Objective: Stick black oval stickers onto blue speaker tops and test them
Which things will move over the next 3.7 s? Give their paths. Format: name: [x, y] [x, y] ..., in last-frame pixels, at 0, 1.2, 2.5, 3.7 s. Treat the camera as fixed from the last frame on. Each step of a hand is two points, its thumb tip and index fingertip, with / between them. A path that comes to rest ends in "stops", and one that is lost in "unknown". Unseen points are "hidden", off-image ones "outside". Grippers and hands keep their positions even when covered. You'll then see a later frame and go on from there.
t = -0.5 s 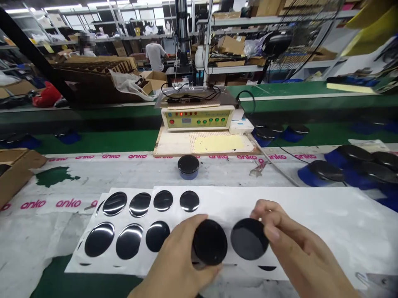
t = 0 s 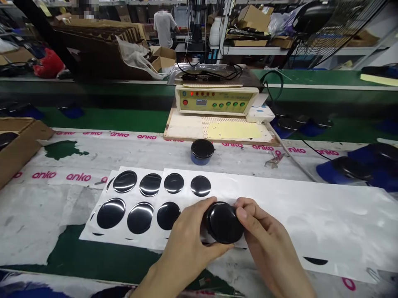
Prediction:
black oval sticker: [225, 222] [222, 220] [181, 161] [115, 94]
blue speaker with black top: [221, 223] [220, 222] [181, 165] [118, 99]
blue speaker with black top: [202, 151] [202, 151] [202, 151] [188, 146]
left hand: [226, 243]/[213, 200] [227, 237]/[214, 200] [186, 176]/[174, 147] [186, 132]/[189, 132]
right hand: [239, 210]/[245, 226] [232, 210]/[239, 225] [231, 149]/[229, 152] [208, 134]/[207, 132]

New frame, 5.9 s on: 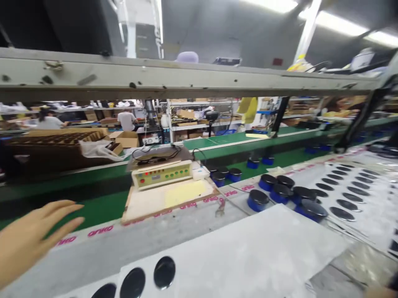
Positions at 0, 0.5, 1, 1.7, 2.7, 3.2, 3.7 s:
blue speaker with black top: [234, 175] [241, 167] [247, 158] [269, 184] [256, 188] stops
blue speaker with black top: [219, 179] [219, 179] [219, 179] [219, 179] [219, 175] [314, 216] [288, 222]
black USB cable: [231, 187] [231, 187] [231, 187] [190, 178] [183, 198] [191, 204] [194, 218]

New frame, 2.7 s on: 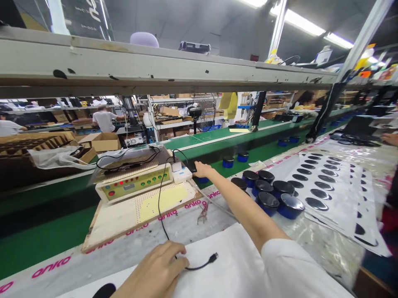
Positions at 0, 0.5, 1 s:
blue speaker with black top: [201, 175] [294, 212] [269, 219]
black USB cable: [160, 207] [168, 214] [172, 230]
left hand: [176, 265]/[189, 268] [228, 291]/[233, 296] outside
right hand: [195, 166]/[197, 161] [290, 221]/[276, 193] [270, 226]/[263, 206]

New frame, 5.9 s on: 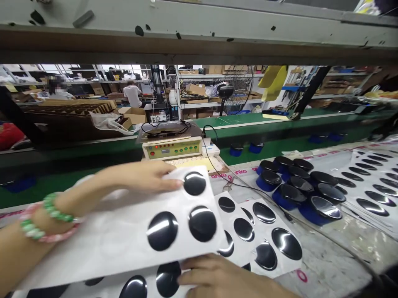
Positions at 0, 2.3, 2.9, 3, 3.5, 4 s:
blue speaker with black top: [236, 150] [230, 147] [229, 180] [217, 181] [220, 200] [189, 198]
black USB cable: [215, 168] [215, 168] [213, 157] [207, 160] [209, 165] [211, 168]
white sticker sheet: [121, 230] [152, 262] [151, 258] [144, 260] [159, 268] [159, 241]
left hand: [186, 184]/[182, 186] [90, 238]/[86, 222] [112, 233]/[112, 215] [155, 221]/[154, 208] [192, 221]/[178, 209] [180, 191]/[189, 178]
right hand: outside [229, 132]/[233, 140] [228, 184]/[231, 171] [217, 182]/[219, 175] [220, 205]/[221, 191] [214, 205]/[216, 222]

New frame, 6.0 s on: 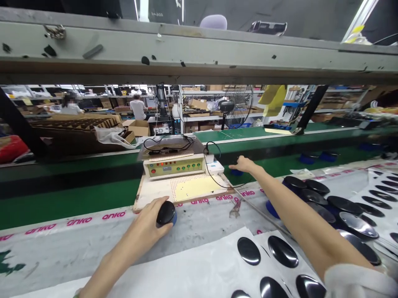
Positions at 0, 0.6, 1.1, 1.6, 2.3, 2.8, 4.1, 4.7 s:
blue speaker with black top: [236, 169] [158, 232] [161, 225] [172, 227] [175, 224] [177, 224] [187, 210] [187, 210]
blue speaker with black top: [281, 207] [281, 207] [281, 207] [281, 207] [281, 207] [281, 207] hidden [202, 229]
black USB cable: [213, 177] [200, 178] [201, 181] [208, 181] [197, 182] [200, 181] [205, 184] [216, 180]
left hand: [170, 219]/[170, 197] [153, 207]/[174, 202] [150, 197]/[174, 199] [182, 224]/[174, 202] [175, 240]/[189, 243] [162, 241]/[178, 247] unknown
right hand: [232, 156]/[236, 154] [204, 194]/[206, 212] [194, 221]/[199, 234] [202, 223]/[209, 243] [193, 230]/[190, 236] [198, 235]/[194, 237] outside/[213, 292] [238, 242]/[247, 263]

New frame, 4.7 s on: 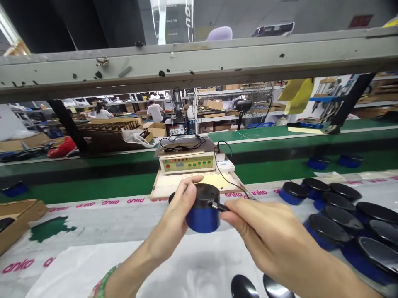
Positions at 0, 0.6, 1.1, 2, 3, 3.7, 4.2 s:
blue speaker with black top: [294, 193] [294, 193] [294, 193] [294, 193] [297, 191] [209, 213] [208, 210]
blue speaker with black top: [203, 208] [194, 199] [214, 207] [210, 214] [213, 196] stops
black USB cable: [221, 174] [217, 174] [209, 177] [215, 178] [225, 171] [221, 175] [212, 178]
left hand: [192, 182]/[203, 179] [211, 215]/[195, 171] [220, 229]/[237, 225] [212, 228]/[221, 200] [312, 185]/[307, 182] [207, 198]/[209, 194] [220, 222]/[205, 186]
right hand: [227, 214]/[235, 232] [225, 210]/[232, 230] [233, 227]/[221, 221] [223, 226]/[220, 230] [237, 237]/[227, 233] [229, 217]/[225, 223] [222, 217]/[215, 217]

